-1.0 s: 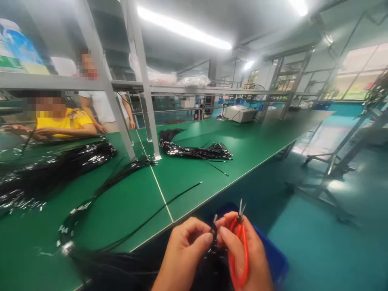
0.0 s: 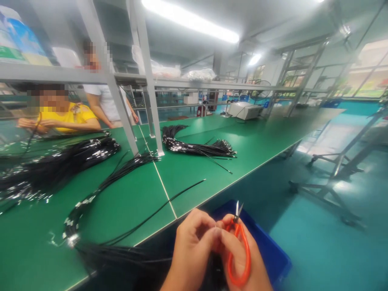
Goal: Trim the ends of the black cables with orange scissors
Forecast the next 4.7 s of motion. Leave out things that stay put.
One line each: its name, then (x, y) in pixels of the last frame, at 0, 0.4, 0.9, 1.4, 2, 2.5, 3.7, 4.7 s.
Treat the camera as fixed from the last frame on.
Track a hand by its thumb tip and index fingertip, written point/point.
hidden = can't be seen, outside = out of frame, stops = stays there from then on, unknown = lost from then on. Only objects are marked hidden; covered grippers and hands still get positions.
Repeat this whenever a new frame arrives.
orange scissors: (237, 245) (240, 240) (239, 237) (239, 237) (223, 244) (217, 255) (219, 253) (230, 240)
black cable: (218, 242) (213, 236) (215, 233) (212, 229) (208, 229) (202, 231) (205, 230) (212, 237)
left hand: (221, 227)/(216, 234) (217, 222)/(214, 227) (207, 219)/(212, 218) (210, 229)/(209, 235) (207, 226)/(207, 230) (202, 222)/(203, 225) (205, 223)/(205, 227) (211, 230)/(212, 236)
right hand: (220, 224)/(223, 220) (223, 224)/(225, 222) (220, 222)/(225, 219) (221, 219)/(225, 216) (219, 229)/(217, 229) (200, 252)/(202, 260) (198, 249)/(207, 258) (213, 222)/(221, 218)

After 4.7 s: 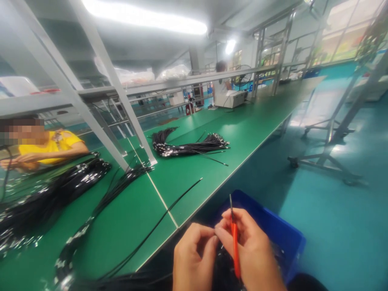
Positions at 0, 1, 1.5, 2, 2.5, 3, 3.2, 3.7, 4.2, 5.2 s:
orange scissors: (235, 239) (239, 257) (240, 249) (241, 243) (241, 236) (232, 240) (233, 241) (250, 236) (268, 231) (251, 238)
black cable: (217, 240) (201, 231) (206, 239) (204, 234) (212, 241) (208, 242) (207, 240) (214, 234) (232, 246) hidden
black cable: (156, 226) (156, 226) (156, 226) (156, 226) (156, 226) (156, 226) (156, 226) (156, 226) (156, 226) (225, 236)
left hand: (215, 232)/(218, 238) (201, 227)/(203, 232) (206, 235)/(206, 238) (204, 232)/(205, 236) (212, 238)/(215, 246) (210, 241)/(211, 250) (209, 240)/(208, 249) (210, 232)/(213, 238) (220, 226)/(222, 230) (220, 238)/(224, 248)
right hand: (215, 225)/(223, 217) (244, 276)/(222, 267) unknown

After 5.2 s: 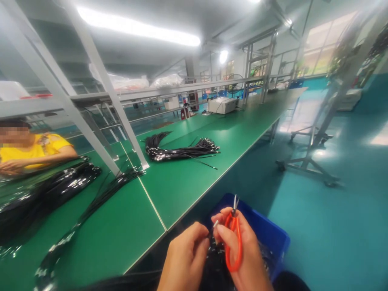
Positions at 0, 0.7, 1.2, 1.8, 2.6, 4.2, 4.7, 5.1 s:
orange scissors: (233, 236) (225, 244) (227, 240) (225, 240) (219, 238) (208, 258) (206, 254) (208, 252)
black cable: (212, 237) (206, 237) (200, 237) (199, 238) (195, 231) (189, 233) (194, 234) (194, 232)
left hand: (206, 238)/(209, 248) (209, 233)/(208, 233) (201, 224)/(200, 233) (202, 225)/(198, 231) (196, 232)/(200, 234) (189, 224)/(191, 225) (192, 228)/(195, 230) (192, 228)/(196, 229)
right hand: (216, 221)/(222, 212) (210, 226)/(213, 221) (207, 229)/(210, 224) (205, 226)/(209, 223) (203, 222)/(206, 220) (184, 259)/(190, 264) (182, 252)/(191, 255) (184, 248)/(192, 253)

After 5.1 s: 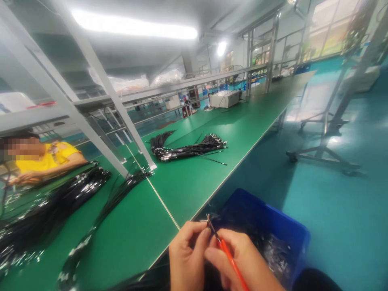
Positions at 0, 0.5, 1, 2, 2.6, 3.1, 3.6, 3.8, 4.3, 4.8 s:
orange scissors: (227, 253) (232, 257) (234, 252) (251, 244) (246, 243) (239, 253) (235, 248) (234, 250) (245, 235) (240, 237)
black cable: (210, 233) (211, 234) (215, 234) (228, 238) (219, 229) (209, 231) (211, 233) (211, 232) (220, 234) (220, 234)
left hand: (208, 228)/(212, 229) (209, 228)/(212, 229) (211, 227)/(214, 229) (220, 231)/(226, 239) (215, 228)/(218, 237) (210, 231)/(209, 236) (211, 233)/(209, 237) (211, 231)/(208, 237) (215, 232)/(219, 243) (217, 232)/(222, 243)
right hand: (202, 249)/(210, 254) (203, 256)/(217, 262) (207, 244)/(218, 256) (227, 224)/(235, 217) (226, 229)/(230, 223) (230, 272)/(220, 261) (216, 256)/(215, 260) (215, 269)/(224, 265) (220, 216)/(229, 211) (219, 224)/(229, 213)

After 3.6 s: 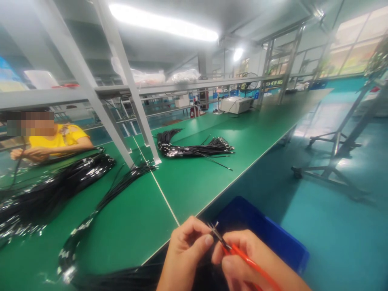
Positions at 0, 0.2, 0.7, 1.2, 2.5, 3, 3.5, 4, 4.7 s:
orange scissors: (239, 254) (236, 256) (249, 243) (243, 243) hidden hidden (235, 264) (243, 240) (241, 244)
black cable: (213, 235) (213, 234) (222, 237) (223, 237) (205, 228) (210, 235) (209, 235) (215, 234) (215, 241)
left hand: (213, 234)/(210, 239) (213, 233)/(209, 238) (217, 235)/(219, 246) (219, 235)/(223, 247) (207, 227)/(202, 233) (209, 235)/(207, 239) (208, 234)/(206, 239) (215, 233)/(212, 241) (215, 233)/(213, 244)
right hand: (221, 258)/(215, 262) (216, 271)/(223, 269) (226, 220)/(232, 216) (223, 227)/(233, 217) unknown

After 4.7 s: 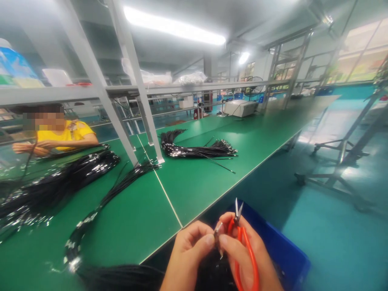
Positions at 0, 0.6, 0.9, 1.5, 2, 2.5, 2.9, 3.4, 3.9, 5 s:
orange scissors: (243, 245) (246, 247) (242, 248) (236, 252) (235, 253) (234, 253) (238, 268) (254, 244) (259, 246) (247, 240)
black cable: (217, 240) (219, 236) (221, 235) (221, 235) (209, 232) (212, 238) (209, 233) (222, 240) (188, 238) (225, 239)
left hand: (218, 233)/(215, 244) (219, 233)/(213, 244) (220, 234)/(218, 246) (215, 233)/(217, 245) (209, 228)/(208, 237) (212, 236)/(209, 247) (209, 230)/(209, 239) (218, 239)/(218, 244) (220, 239)/(229, 252) (230, 243)/(216, 251)
right hand: (225, 233)/(225, 219) (223, 227)/(229, 219) (220, 223)/(231, 220) (224, 229)/(228, 225) unknown

